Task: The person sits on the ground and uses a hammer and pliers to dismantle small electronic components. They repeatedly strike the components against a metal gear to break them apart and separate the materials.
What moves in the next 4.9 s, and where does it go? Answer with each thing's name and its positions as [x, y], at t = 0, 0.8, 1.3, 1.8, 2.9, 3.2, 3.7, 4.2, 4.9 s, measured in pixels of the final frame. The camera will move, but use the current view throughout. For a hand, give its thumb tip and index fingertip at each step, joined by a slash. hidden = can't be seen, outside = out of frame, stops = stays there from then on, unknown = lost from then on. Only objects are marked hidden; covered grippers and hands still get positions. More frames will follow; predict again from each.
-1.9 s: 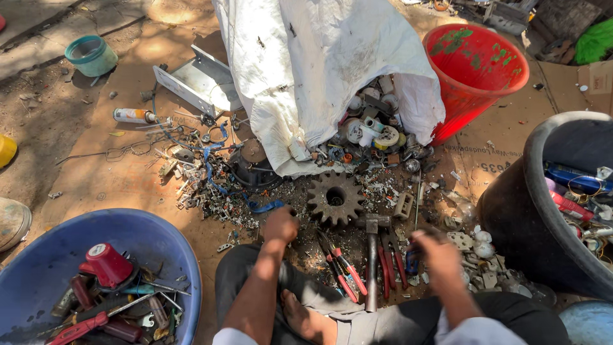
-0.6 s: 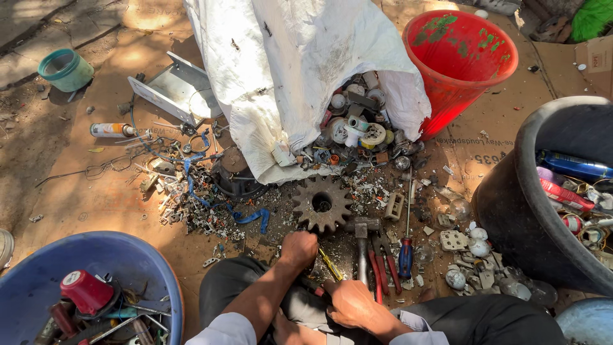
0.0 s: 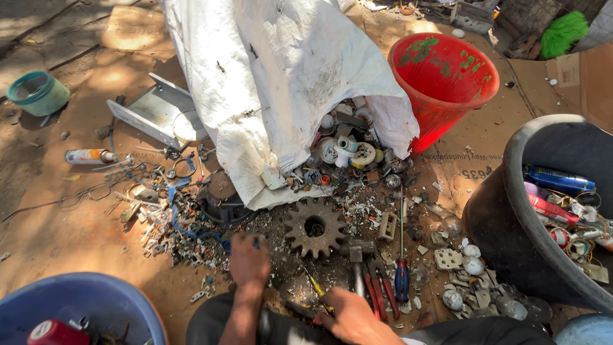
metal-handled hammer: [358, 273] [358, 273] [358, 273] [358, 273] [371, 271] [360, 266] stops
pliers with red and black handles: [308, 312] [312, 317] [312, 317] [311, 318] [327, 302] stops
left hand: [263, 233]/[251, 229] [293, 229]/[291, 224] [304, 243]/[304, 237] [301, 241]/[299, 239] [205, 236]/[204, 245] [222, 250]/[206, 240] [278, 244]/[270, 232] [272, 246]/[263, 235] [253, 246]/[242, 235]
right hand: [326, 314]/[323, 297] [353, 209]/[351, 208] [330, 247]/[331, 242] [326, 315]/[325, 303] [360, 276]/[362, 277] [351, 275]/[361, 276] [393, 297]/[400, 293] [371, 294]/[373, 287] [285, 290]/[288, 278]

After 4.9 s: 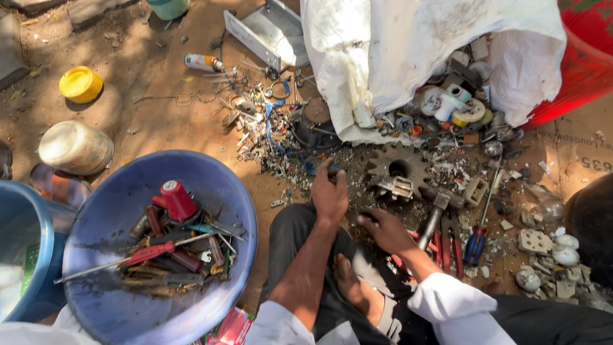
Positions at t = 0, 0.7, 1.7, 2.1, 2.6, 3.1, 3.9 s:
flat dark metal bar: hidden hidden hidden hidden [319, 159] [456, 214] [457, 212]
left hand: [342, 171]/[333, 158] [254, 298]/[259, 288] [277, 296]/[277, 300] [316, 295]/[312, 292] [318, 172]/[310, 159] [456, 228]/[444, 220] [460, 227]/[451, 223]
right hand: [361, 219]/[363, 212] [476, 342]/[473, 302] [489, 340]/[473, 302] [497, 338]/[482, 298] outside/[498, 315] [551, 248]/[549, 240] [542, 249]/[532, 241]

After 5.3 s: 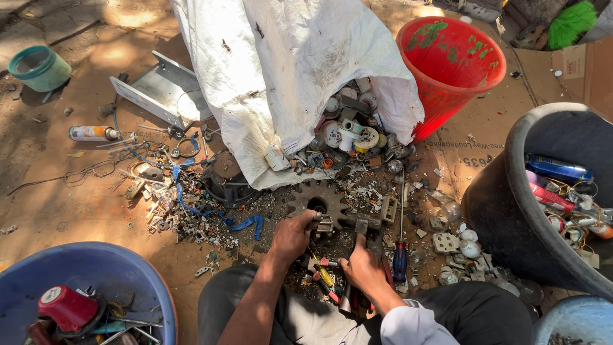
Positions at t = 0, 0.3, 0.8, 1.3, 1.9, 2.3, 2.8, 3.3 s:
metal-handled hammer: [359, 249] [364, 247] [360, 228] [371, 232] [373, 246] [344, 277] [341, 287] [342, 289]
small ceramic and metal electrical component: [323, 223] [321, 221] [321, 224] [322, 225] [304, 232] hidden hidden hidden
flat dark metal bar: hidden hidden hidden hidden [289, 205] [277, 206] [312, 228] [342, 249]
left hand: [312, 219]/[316, 218] [311, 227]/[315, 218] [308, 223]/[314, 218] [312, 219]/[323, 222] [289, 204]/[293, 200] [266, 201]/[273, 200] [302, 217]/[311, 217] [290, 231]/[284, 222]
right hand: [340, 257]/[357, 238] [354, 241]/[354, 244] [358, 252]/[366, 225] [367, 264]/[372, 236] [366, 259]/[364, 242] [333, 289]/[335, 286] [330, 251]/[328, 244] [331, 256]/[330, 251]

